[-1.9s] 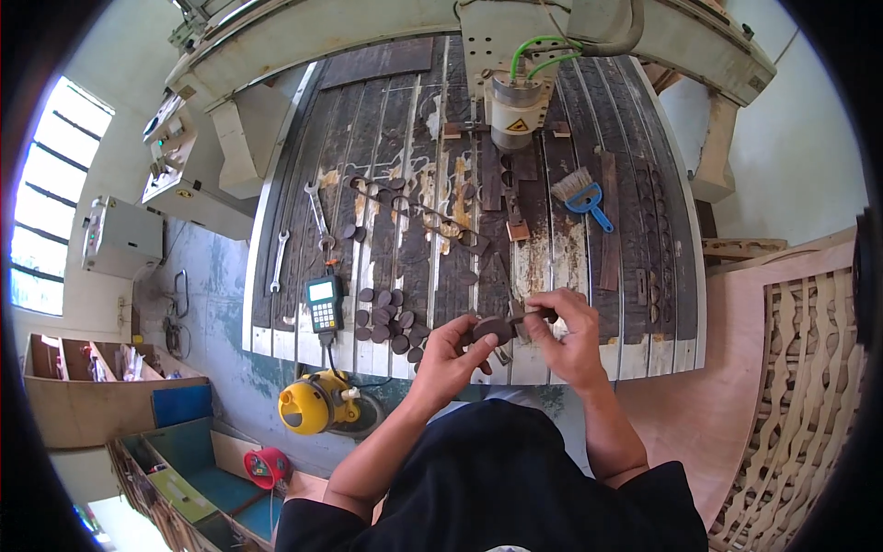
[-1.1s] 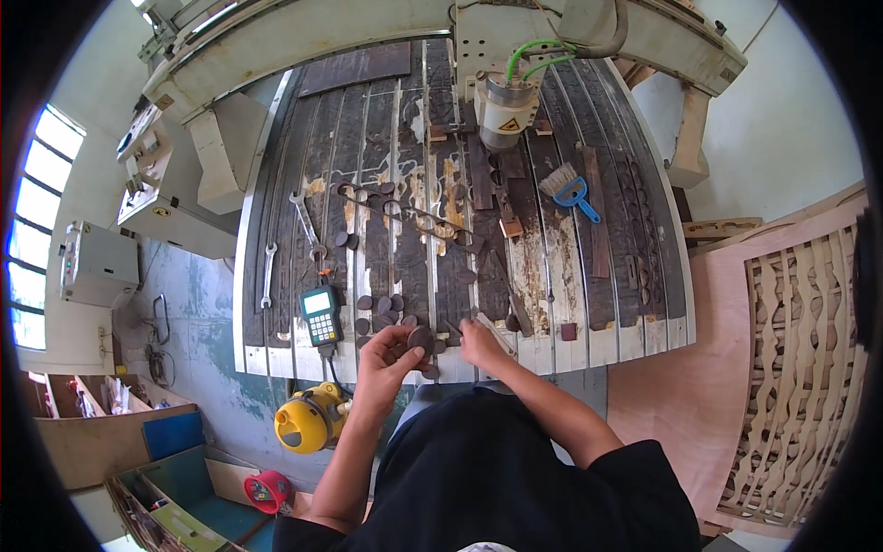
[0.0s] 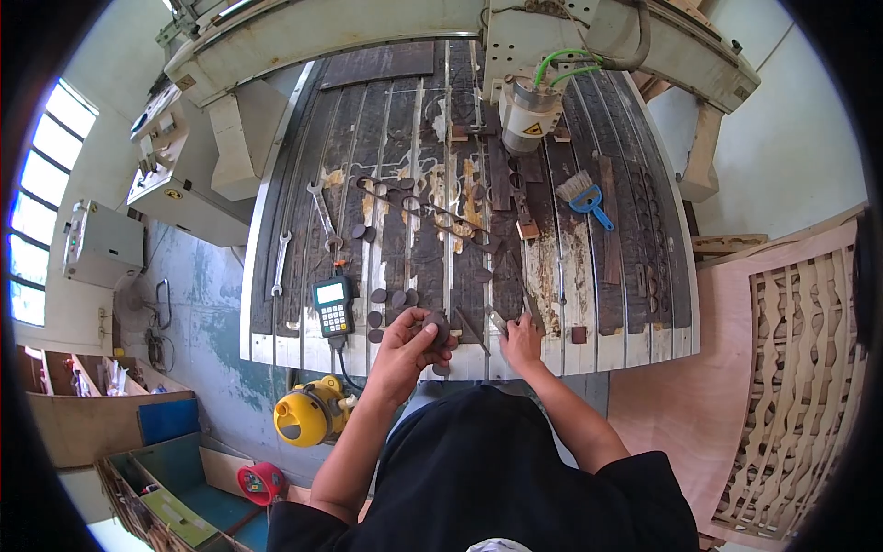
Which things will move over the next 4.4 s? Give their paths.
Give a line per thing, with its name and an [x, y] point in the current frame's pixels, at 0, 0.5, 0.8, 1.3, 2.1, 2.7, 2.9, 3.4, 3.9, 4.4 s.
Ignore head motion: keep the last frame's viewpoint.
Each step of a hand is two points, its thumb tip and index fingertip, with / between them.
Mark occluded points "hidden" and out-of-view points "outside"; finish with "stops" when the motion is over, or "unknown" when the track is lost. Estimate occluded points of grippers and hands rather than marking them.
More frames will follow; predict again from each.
dark oval wooden disc: [436, 328] [434, 328] [437, 325] [441, 333] [457, 338] [457, 340] [455, 342] [447, 350] [451, 355] [444, 357]
metal caliper: [526, 309] [497, 311] [475, 334] [500, 291] [491, 348] [491, 350] [488, 354] [481, 357] [500, 339] [474, 360]
left hand: [432, 324]/[437, 321] [428, 318]/[440, 319] [426, 313]/[441, 313] [429, 324]/[440, 326] [448, 326]/[456, 325] [449, 329]/[455, 322] [446, 334]/[453, 329] [438, 339]/[441, 337] [441, 342]/[460, 343] [435, 336]/[455, 343]
right hand: [504, 333]/[512, 326] [493, 316]/[493, 297] [474, 336]/[476, 312] [505, 298]/[507, 281] [488, 348]/[493, 328] [487, 349]/[493, 327] [487, 353]/[491, 331] [483, 349]/[486, 327] [498, 340]/[502, 322] [475, 363]/[487, 343]

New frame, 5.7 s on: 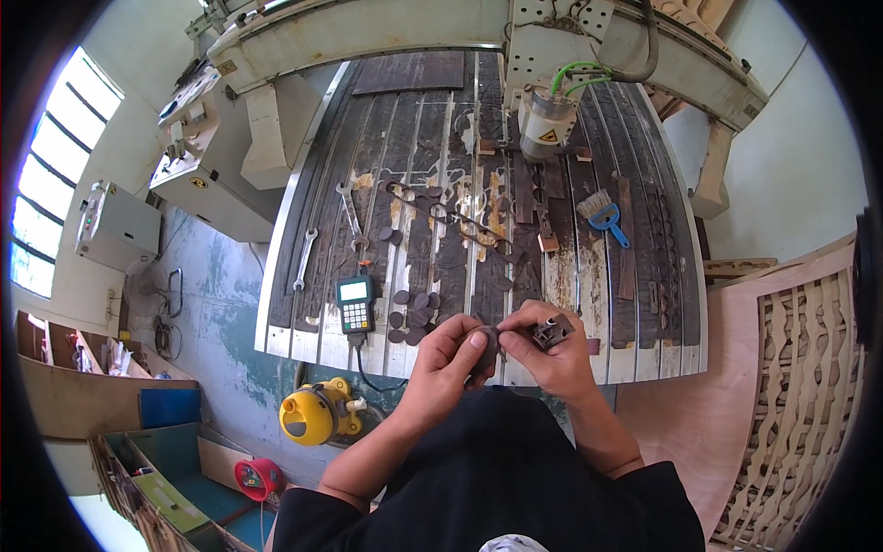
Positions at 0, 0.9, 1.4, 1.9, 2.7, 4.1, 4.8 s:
dark oval wooden disc: [486, 348] [467, 338] [471, 336] [476, 339] [461, 343] [476, 347] [455, 328]
metal caliper: [546, 333] [555, 289] [515, 341] [514, 344] [531, 318] [533, 339] [529, 290]
left hand: [481, 331]/[489, 341] [460, 322]/[469, 327] [463, 316]/[477, 335] [466, 318]/[482, 334] [450, 321]/[464, 342] [464, 331]/[480, 344] [465, 337]/[459, 329]
right hand: [502, 339]/[506, 330] [527, 299]/[538, 295] [503, 349]/[509, 326] [502, 351]/[509, 327] [526, 318]/[526, 317] [520, 338]/[523, 327] [531, 303]/[532, 300]

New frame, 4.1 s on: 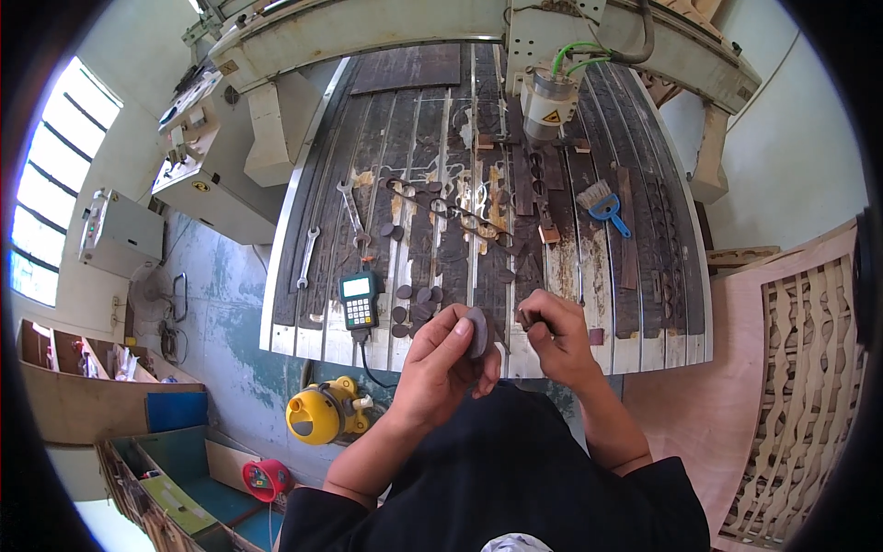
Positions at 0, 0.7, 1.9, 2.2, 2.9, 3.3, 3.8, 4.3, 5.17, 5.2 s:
dark oval wooden disc: [476, 333] [455, 315] [411, 335] [413, 330] [457, 322] [468, 316] [482, 324] [488, 321] [491, 349] [491, 352]
metal caliper: [530, 317] [528, 275] [529, 287] stops
thin dark hand file: [494, 329] [494, 329] [488, 320] [504, 321] [505, 304] [508, 309] [513, 326] [555, 297] [527, 321] [528, 322]
left hand: [463, 317]/[480, 330] [465, 324]/[459, 316] [406, 336]/[415, 329] [414, 332]/[422, 326] [447, 310]/[465, 326] [458, 309]/[475, 322] [469, 313]/[486, 333] [488, 331]/[493, 331] [490, 349]/[496, 342] [488, 350]/[495, 343]
right hand: [521, 324]/[524, 314] [533, 291]/[533, 289] [496, 336]/[503, 330] [503, 327]/[507, 324] [504, 306]/[511, 304] [485, 328]/[509, 315] [496, 330]/[520, 319] [545, 286]/[564, 290] [511, 330]/[539, 319] [511, 329]/[539, 319]

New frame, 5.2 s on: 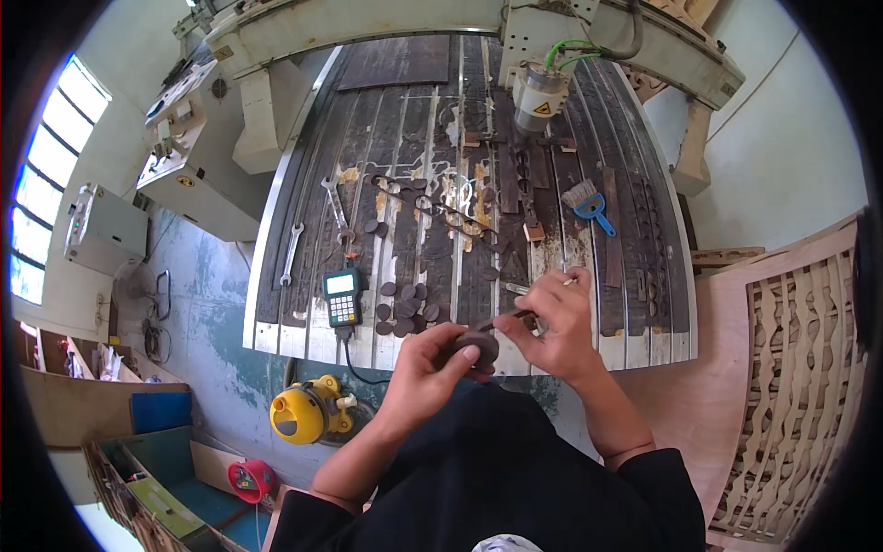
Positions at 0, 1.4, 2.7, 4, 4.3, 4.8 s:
dark oval wooden disc: [477, 348] [469, 336] [474, 315] [489, 327] [491, 322] [479, 322]
thin dark hand file: [516, 316] [503, 320] [525, 301] [540, 313] [553, 314] [528, 308]
left hand: [474, 346]/[481, 339] [475, 340]/[475, 331] [474, 322]/[480, 318] [474, 333]/[483, 311] [479, 339]/[481, 301] [474, 318]/[482, 326]
right hand: [497, 324]/[526, 315] [483, 328]/[511, 317] [504, 311]/[531, 304] [515, 328]/[519, 321] [511, 331]/[514, 326] [518, 302]/[533, 301]

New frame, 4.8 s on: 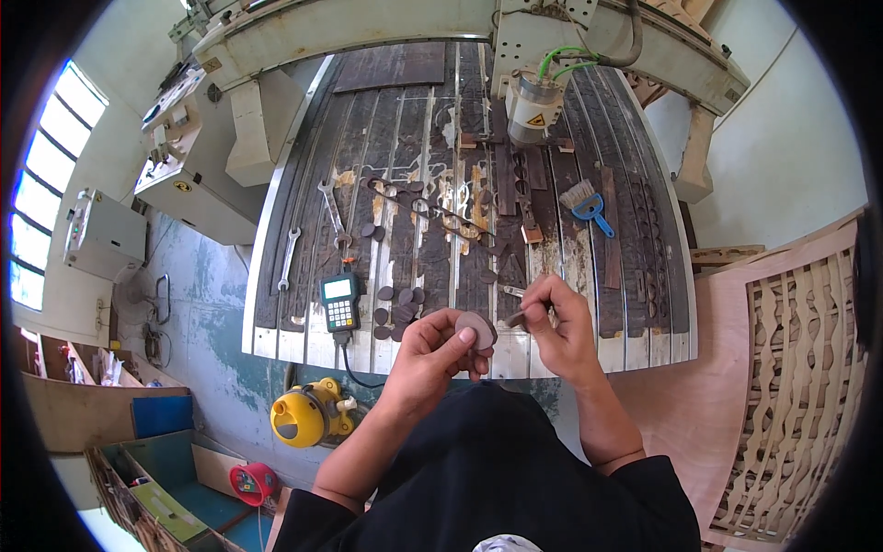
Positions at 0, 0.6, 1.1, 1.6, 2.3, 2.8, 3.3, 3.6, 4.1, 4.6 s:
dark oval wooden disc: [475, 330] [478, 337] [478, 330] [489, 303] [472, 295] [465, 308] [463, 312] [466, 310] [470, 304] [474, 324]
thin dark hand file: [524, 316] [520, 317] [539, 297] [548, 312] [523, 299] [500, 317] [497, 322] [497, 327] [517, 308] [521, 315]
left hand: [469, 326]/[478, 334] [474, 335]/[482, 331] [482, 340]/[479, 318] [468, 318]/[470, 295] [461, 298]/[463, 294] [456, 307]/[453, 299] [459, 308]/[455, 304] [462, 305]/[458, 305] [466, 309]/[468, 291] [472, 312]/[481, 310]
right hand: [515, 310]/[530, 308] [494, 338]/[520, 327] [506, 323]/[518, 307] [502, 308]/[494, 307] [483, 304]/[484, 310] [476, 313]/[475, 323] [475, 318]/[474, 324] [474, 321]/[475, 326] [503, 308]/[508, 312] [495, 326]/[516, 320]

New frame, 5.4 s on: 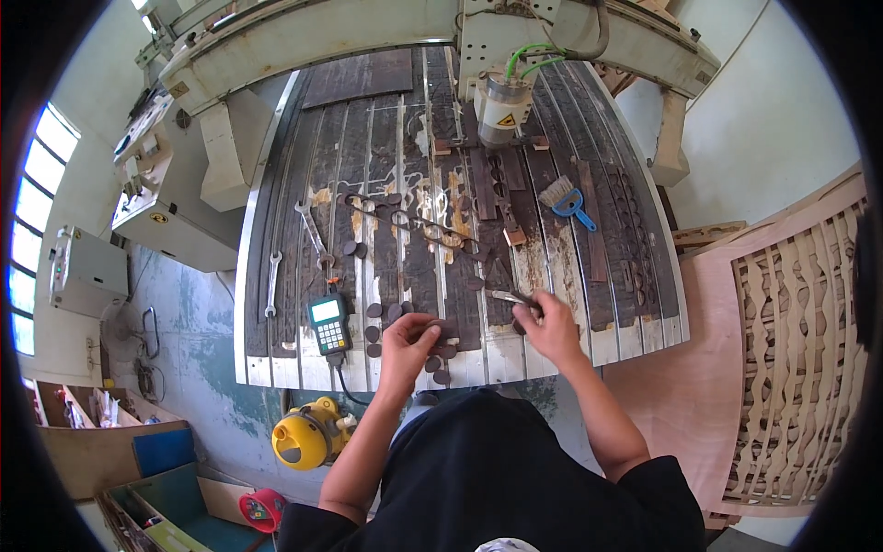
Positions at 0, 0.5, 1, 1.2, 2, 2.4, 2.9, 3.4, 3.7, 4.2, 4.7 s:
dark oval wooden disc: [436, 330] [396, 324] hidden hidden hidden hidden hidden hidden hidden hidden hidden
thin dark hand file: [530, 305] [509, 362] [511, 370] [520, 369] [542, 352] [533, 302] [477, 297] [454, 318] [458, 341] [522, 317] hidden
dark oval wooden disc: hidden hidden hidden hidden [477, 234] [466, 268] [437, 303] [411, 313] [416, 339] [410, 354] [447, 351]
left hand: [435, 328]/[436, 321] [401, 324]/[398, 317] [440, 295]/[437, 287] [448, 240]/[444, 230] [470, 229]/[475, 223] [453, 268]/[466, 250] [423, 301]/[441, 279] [405, 315]/[402, 300] [418, 345]/[411, 330] [428, 364]/[404, 355] [467, 359]/[437, 354]
right hand: [517, 310]/[531, 305] [504, 368]/[514, 367] [507, 373]/[514, 375] [516, 371]/[522, 374] [535, 353]/[540, 358] [515, 307]/[517, 309] [450, 303]/[458, 304] [428, 330]/[442, 315] [435, 340]/[439, 333] [518, 319]/[527, 313] [519, 306]/[522, 295]

